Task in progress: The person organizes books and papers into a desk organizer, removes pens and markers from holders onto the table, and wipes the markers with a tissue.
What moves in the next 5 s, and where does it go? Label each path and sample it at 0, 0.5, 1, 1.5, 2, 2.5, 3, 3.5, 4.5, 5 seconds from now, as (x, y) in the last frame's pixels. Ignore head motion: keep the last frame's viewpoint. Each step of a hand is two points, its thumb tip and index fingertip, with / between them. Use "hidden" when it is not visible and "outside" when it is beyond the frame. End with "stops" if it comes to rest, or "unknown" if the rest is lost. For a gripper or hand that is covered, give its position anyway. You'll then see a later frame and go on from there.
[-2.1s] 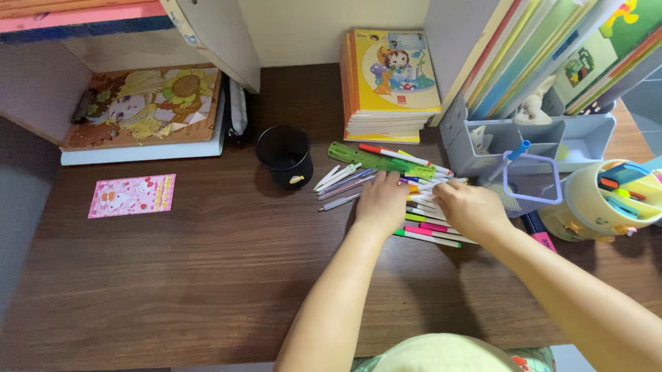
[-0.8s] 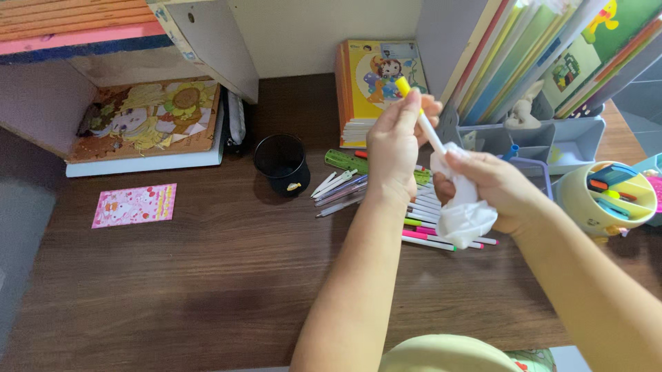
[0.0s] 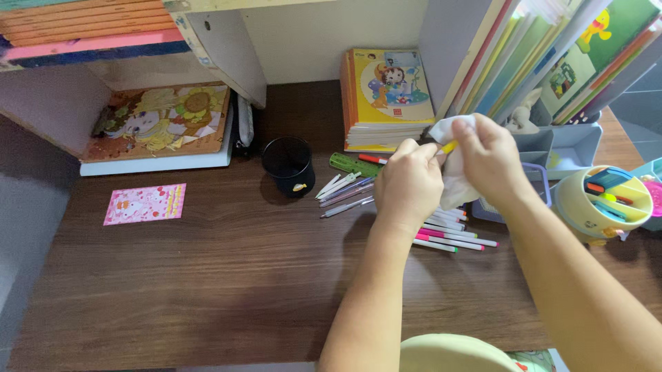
white tissue: (455, 165) (450, 171) (459, 223) (532, 193) (534, 129) (536, 109) outside (589, 219) (544, 228) (533, 224)
white marker with yellow cap: (445, 150) (426, 133) (421, 142) (447, 131) (505, 83) (518, 69) (580, 100) hidden hidden (456, 246)
white marker with blue cap: (505, 157) (505, 157) (505, 157) (505, 157) (505, 157) (505, 157) hidden hidden (503, 121) (474, 246)
purple mesh pen holder: (525, 191) (525, 191) (525, 191) (525, 191) (525, 191) (525, 191) (525, 191) (525, 191) (500, 194) (507, 183)
left hand: (438, 154)/(440, 152) (425, 141)/(423, 143) (420, 128)/(415, 130) (461, 129)/(456, 141) (514, 82)/(508, 78) (528, 67)/(521, 60) (602, 106)/(589, 106) (518, 155)/(519, 135) (489, 102)/(492, 95) (484, 192)/(486, 171)
right hand: (455, 123)/(450, 132) (476, 120)/(457, 128) (453, 173)/(445, 190) (536, 144)/(528, 129) (543, 69)/(550, 59) (554, 47)/(552, 47) outside/(642, 71) (558, 173)/(546, 163) (507, 203)/(510, 206) (503, 202)/(505, 202)

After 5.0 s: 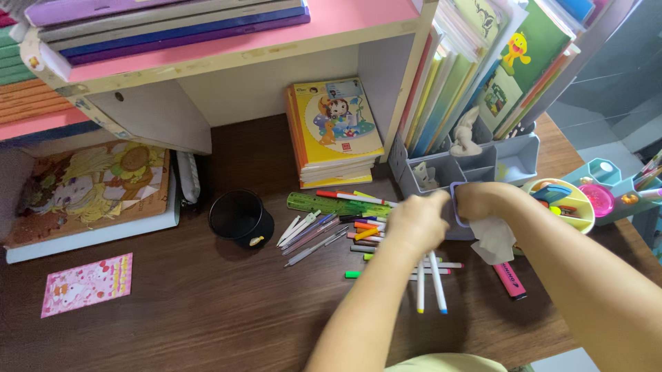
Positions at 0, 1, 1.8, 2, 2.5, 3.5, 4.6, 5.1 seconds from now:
white tissue: (493, 240) (506, 263) (483, 265) (484, 260) (479, 265) (434, 259) stops
white marker with yellow cap: (421, 281) (435, 257) (390, 177) (425, 187) (456, 162) (478, 194) stops
white marker with blue cap: (438, 281) (418, 239) (389, 164) (416, 193) (468, 149) (482, 189) stops
purple mesh pen holder: (460, 210) (428, 189) (462, 195) (464, 190) (485, 195) (488, 214) (470, 209) (470, 209)
left hand: (440, 223)/(439, 200) (400, 199)/(408, 210) (347, 137)/(342, 144) (395, 141)/(387, 143) (486, 215)/(482, 158) (465, 225)/(478, 219) (483, 144)/(489, 116) (482, 131)/(485, 108)
right hand: (464, 218)/(466, 216) (450, 200)/(464, 143) (490, 204)/(475, 184) (498, 202)/(473, 185) (505, 203)/(483, 204) (509, 217)/(500, 211) (573, 83)/(608, 67) (578, 40)/(571, 40)

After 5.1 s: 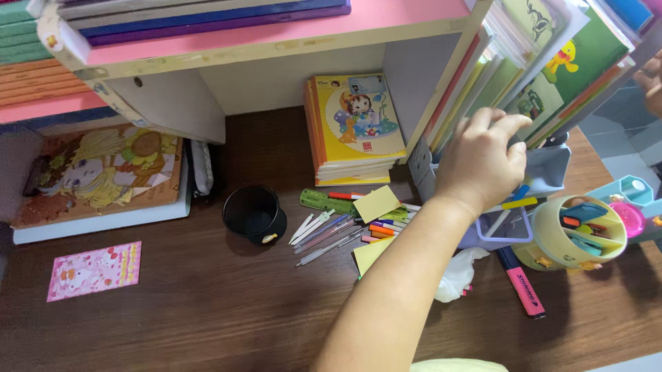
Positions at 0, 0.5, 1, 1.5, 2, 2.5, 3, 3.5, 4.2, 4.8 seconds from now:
printed white worksheets: hidden (629, 90) outside (469, 177) (302, 190) (286, 124) (327, 120) stops
left hand: (523, 145)/(529, 121) (533, 144)/(540, 129) (498, 94)/(442, 56) (382, 186)/(393, 167) (256, 214)/(260, 194) (296, 168)/(275, 147) (402, 145)/(375, 130) (516, 151)/(540, 108) (518, 133)/(535, 94) (436, 222)/(433, 182)
right hand: (626, 51)/(617, 50) (631, 51)/(620, 55) (648, 113)/(632, 118) (561, 141)/(546, 126) (372, 244)/(359, 223) (461, 173)/(437, 165) (531, 159)/(510, 147) (609, 83)/(659, 77) (616, 48)/(618, 41) (488, 215)/(495, 184)

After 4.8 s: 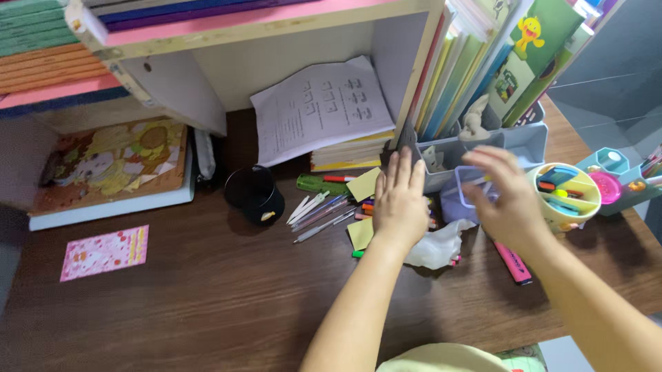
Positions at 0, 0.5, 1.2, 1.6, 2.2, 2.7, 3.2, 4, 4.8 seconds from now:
white tissue: (439, 247) (423, 257) (430, 209) (439, 192) (462, 172) (462, 181) (429, 192) (422, 209) (428, 202)
yellow sticky note: (361, 234) (352, 237) hidden hidden (351, 185) (363, 171) stops
white marker with orange-yellow cap: hidden hidden hidden (389, 220) (389, 220) (396, 206) (404, 191) (380, 170) (394, 165)
left hand: (423, 200)/(418, 163) (407, 255)/(397, 219) (385, 218)/(378, 209) (356, 199)/(351, 201) (338, 181)/(337, 170) (375, 221)/(377, 204) (403, 193)/(403, 191) (374, 158)/(377, 159) (390, 157)/(396, 154)
right hand: (466, 187)/(471, 157) (439, 261)/(428, 231) (442, 213)/(443, 201) (449, 195)/(446, 189) (469, 180)/(468, 172) (469, 187)/(465, 176) (449, 192)/(434, 168) (409, 193)/(405, 191) (416, 184)/(407, 185)

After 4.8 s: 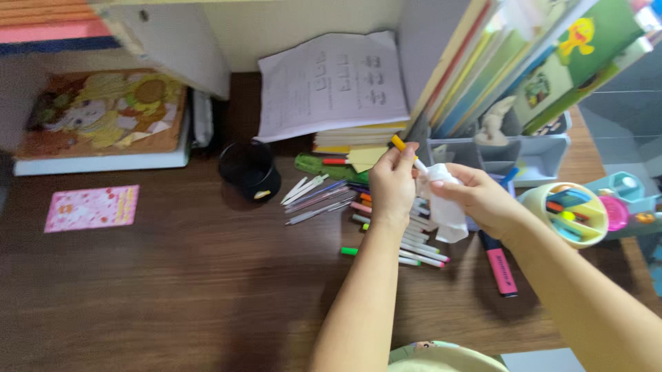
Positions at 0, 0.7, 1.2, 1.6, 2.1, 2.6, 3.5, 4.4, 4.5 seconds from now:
white tissue: (445, 205) (467, 212) (483, 179) (508, 200) (576, 196) (625, 191) (616, 193) (569, 206) (534, 212)
purple mesh pen holder: (496, 196) (496, 196) (496, 196) (496, 196) (497, 195) (497, 195) (538, 206) (525, 201) (525, 201)
white marker with orange-yellow cap: (414, 158) (438, 159) (459, 177) (485, 182) (567, 179) (550, 196) stops
left hand: (411, 149)/(417, 146) (432, 154)/(427, 145) (450, 181)/(452, 167) (482, 184)/(477, 201) (551, 188)/(558, 175) (523, 221)/(515, 182) (533, 178)/(536, 170) (477, 182)/(477, 180) (434, 203)/(433, 203)
right hand: (434, 183)/(424, 182) (460, 188)/(448, 187) (484, 170)/(477, 159) (500, 171)/(485, 169) (575, 171)/(579, 158) (625, 168)/(609, 163) (635, 167)/(613, 164) (578, 181)/(567, 174) (538, 190)/(531, 186)

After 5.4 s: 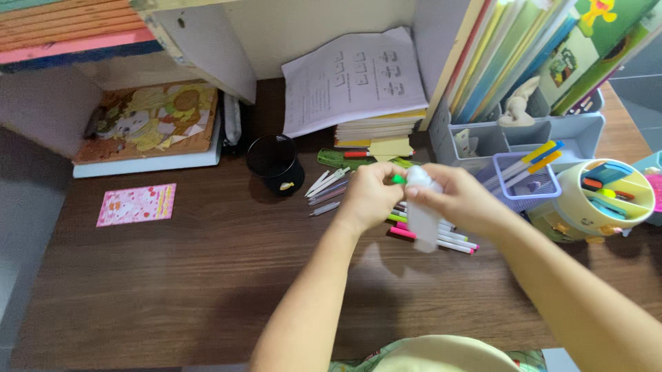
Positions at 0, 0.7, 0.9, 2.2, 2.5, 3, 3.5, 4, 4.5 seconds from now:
white tissue: (422, 207) (478, 202) (475, 204) (510, 190) (538, 198) (550, 201) (602, 127) (581, 165) (573, 144)
white marker with green cap: (401, 181) (441, 150) (436, 149) (474, 186) (488, 196) (506, 196) (545, 133) (539, 166) (539, 166)
left hand: (405, 193)/(406, 179) (451, 149)/(452, 148) (444, 145)/(444, 144) (468, 181)/(475, 207) (486, 202)/(479, 215) (507, 196)/(508, 223) (538, 147)/(532, 141) (513, 189)/(506, 173) (450, 166)/(447, 164)
right hand: (408, 196)/(404, 188) (464, 185)/(458, 179) (462, 185)/(454, 181) (498, 160)/(483, 172) (511, 170)/(505, 179) (530, 176)/(520, 186) (598, 106)/(593, 103) (574, 149)/(581, 136) (561, 126)/(589, 119)

